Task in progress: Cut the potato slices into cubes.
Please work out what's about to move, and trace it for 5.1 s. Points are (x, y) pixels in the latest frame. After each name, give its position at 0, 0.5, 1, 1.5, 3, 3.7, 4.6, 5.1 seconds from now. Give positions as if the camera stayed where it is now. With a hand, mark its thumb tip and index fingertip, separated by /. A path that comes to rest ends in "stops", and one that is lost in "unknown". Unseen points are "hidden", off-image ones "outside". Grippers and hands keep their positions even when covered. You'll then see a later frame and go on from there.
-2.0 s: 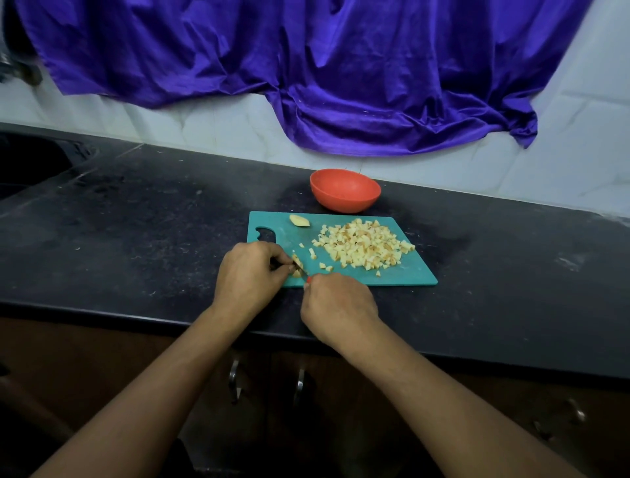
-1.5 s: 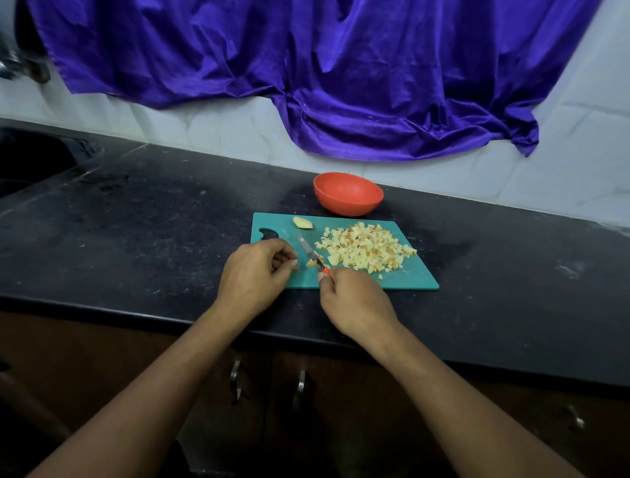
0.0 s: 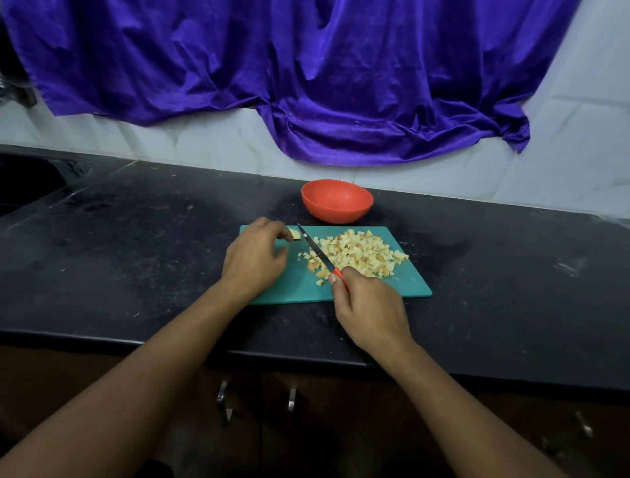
red-handled knife: (334, 269) (337, 268) (335, 271) (326, 279) (303, 294) (302, 296) (293, 285) (300, 290)
potato slice: (293, 235) (291, 242) (288, 268) (287, 279) (285, 282) stops
left hand: (280, 247)/(288, 237) (289, 243)/(299, 237) (289, 261)/(294, 261) (293, 275)/(285, 264) (283, 280)/(282, 265) (284, 279)/(279, 265) (282, 279)/(279, 272) (280, 280)/(276, 275)
right hand: (332, 273)/(341, 291) (337, 270)/(344, 290) (333, 273)/(341, 291) (325, 279)/(333, 301) (304, 298)/(311, 305) (304, 304)/(311, 307) (294, 295)/(301, 294) (298, 291)/(307, 306)

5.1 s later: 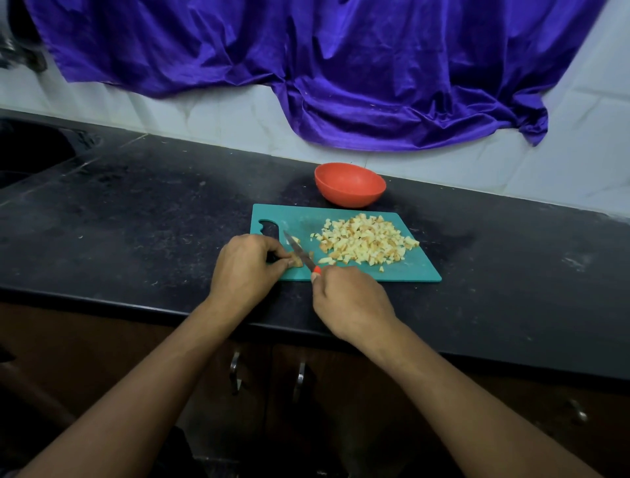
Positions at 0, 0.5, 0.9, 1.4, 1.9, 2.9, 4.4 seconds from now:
red-handled knife: (314, 268) (305, 266) (319, 277) (310, 271) (309, 271) (348, 253) (319, 267)
left hand: (294, 258)/(289, 253) (290, 257)/(289, 252) (291, 256)/(289, 253) (288, 255)/(288, 249) (288, 255)/(287, 252) (302, 272)/(314, 240) (304, 260)/(305, 251)
right hand: (312, 269)/(320, 285) (308, 276)/(312, 276) (319, 277)/(327, 296) (310, 272)/(318, 283) (313, 279)/(319, 279) (346, 253)/(348, 276) (317, 270)/(326, 286)

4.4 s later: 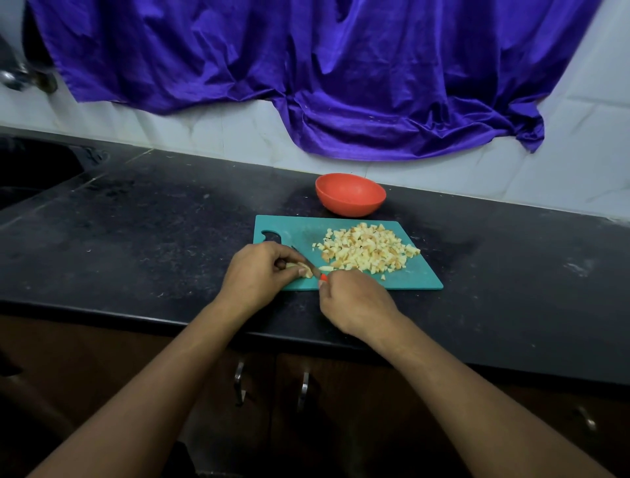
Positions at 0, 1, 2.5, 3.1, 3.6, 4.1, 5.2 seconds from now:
red-handled knife: (321, 276) (314, 274) (332, 276) (317, 279) (316, 280) (310, 277) (306, 276)
left hand: (306, 269)/(307, 261) (304, 262)/(301, 260) (301, 272)/(296, 254) (298, 267)/(296, 259) (298, 264)/(295, 261) (298, 264)/(298, 259) (295, 267)/(293, 264)
right hand: (319, 279)/(328, 295) (313, 284)/(321, 286) (329, 277)/(336, 299) (313, 278)/(320, 297) (312, 279)/(319, 301) (308, 284)/(315, 291) (304, 286)/(311, 288)

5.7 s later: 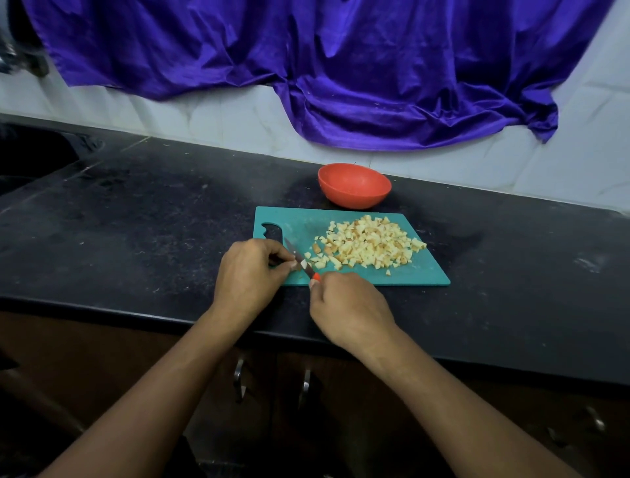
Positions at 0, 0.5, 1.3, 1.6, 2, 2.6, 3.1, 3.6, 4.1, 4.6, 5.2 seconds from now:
red-handled knife: (314, 275) (307, 275) (370, 255) (371, 255) (372, 255) (373, 255) (373, 255) (346, 263) (323, 278) stops
left hand: (295, 261)/(294, 256) (293, 262)/(294, 258) (336, 259)/(340, 254) (337, 261)/(336, 255) (337, 261)/(333, 257) (346, 246)/(340, 241) (344, 247)/(343, 241) (302, 263)/(304, 260) (297, 260)/(296, 263) (294, 262)/(295, 265) (279, 259)/(284, 250)
right hand: (311, 275)/(319, 295) (306, 285)/(314, 286) (366, 258)/(365, 277) (366, 257)/(366, 276) (366, 254)/(366, 276) (367, 254)/(367, 277) (368, 254)/(367, 278) (341, 263)/(344, 292) (322, 277)/(328, 288) (321, 277)/(328, 290) (321, 281)/(334, 292)

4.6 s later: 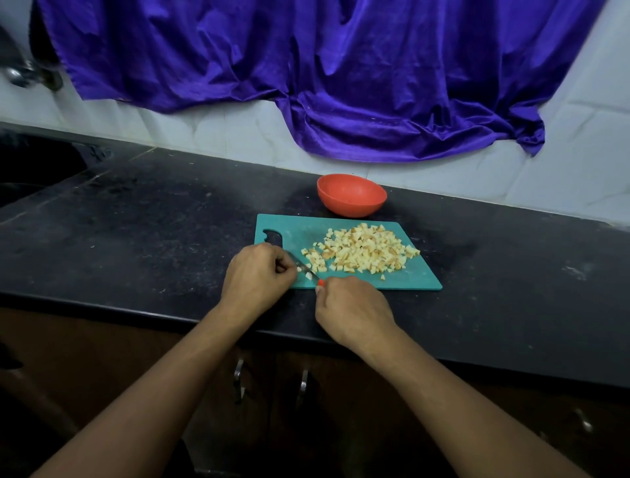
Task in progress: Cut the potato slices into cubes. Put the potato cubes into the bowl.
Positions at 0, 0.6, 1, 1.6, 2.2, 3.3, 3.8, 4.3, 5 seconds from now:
red-handled knife: (319, 281) (320, 282) (365, 256) (374, 250) (450, 272) stops
handful of potato cubes: (366, 248) (366, 248) (366, 248) (366, 248) (366, 248) (350, 249) (348, 249) (351, 245) (359, 218)
left hand: (293, 265)/(294, 268) (279, 263)/(284, 254) (284, 263)/(288, 256) (356, 231)/(351, 241) (351, 233)/(341, 239) (314, 236)/(315, 225) (343, 257)/(334, 221) (339, 264)/(343, 221) (353, 227)/(357, 215)
right hand: (318, 279)/(325, 292) (318, 283)/(331, 294) (364, 254)/(368, 276) (374, 247)/(376, 271) (455, 268)/(461, 278) (382, 244)/(376, 247) (344, 227)/(353, 223) (364, 263)/(358, 226) (368, 229)/(366, 215)

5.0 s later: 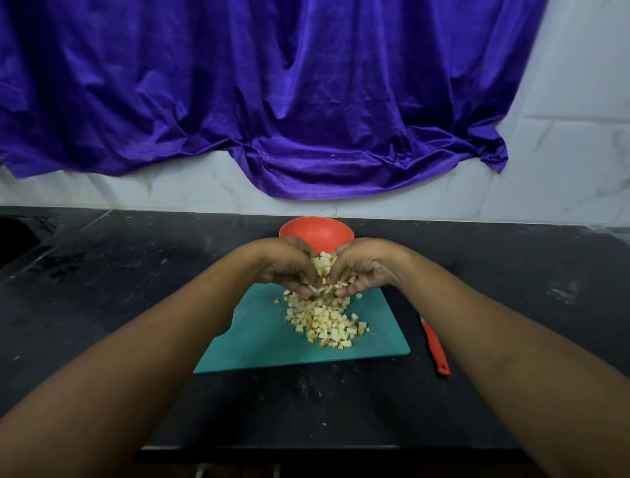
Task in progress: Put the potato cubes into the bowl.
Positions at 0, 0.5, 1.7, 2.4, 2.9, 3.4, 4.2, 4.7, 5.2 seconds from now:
handful of potato cubes: (324, 273) (330, 221) (314, 245) stops
handful of potato cubes: (322, 317) (322, 317) (322, 317) (318, 295) (322, 260) (314, 244) stops
left hand: (315, 290)/(320, 271) (316, 234)/(320, 228) (290, 319)/(298, 271) (308, 315)/(318, 288) (312, 272)/(318, 265) (308, 221)/(310, 221) (293, 243)/(303, 233) (292, 253)/(303, 242) (302, 280)/(312, 283)
right hand: (331, 290)/(327, 273) (329, 233)/(325, 227) (346, 329)/(344, 276) (326, 311)/(322, 295) (326, 268)/(319, 254) (327, 164)/(323, 217) (326, 171)/(318, 224) (325, 179)/(319, 221) (345, 273)/(341, 280)

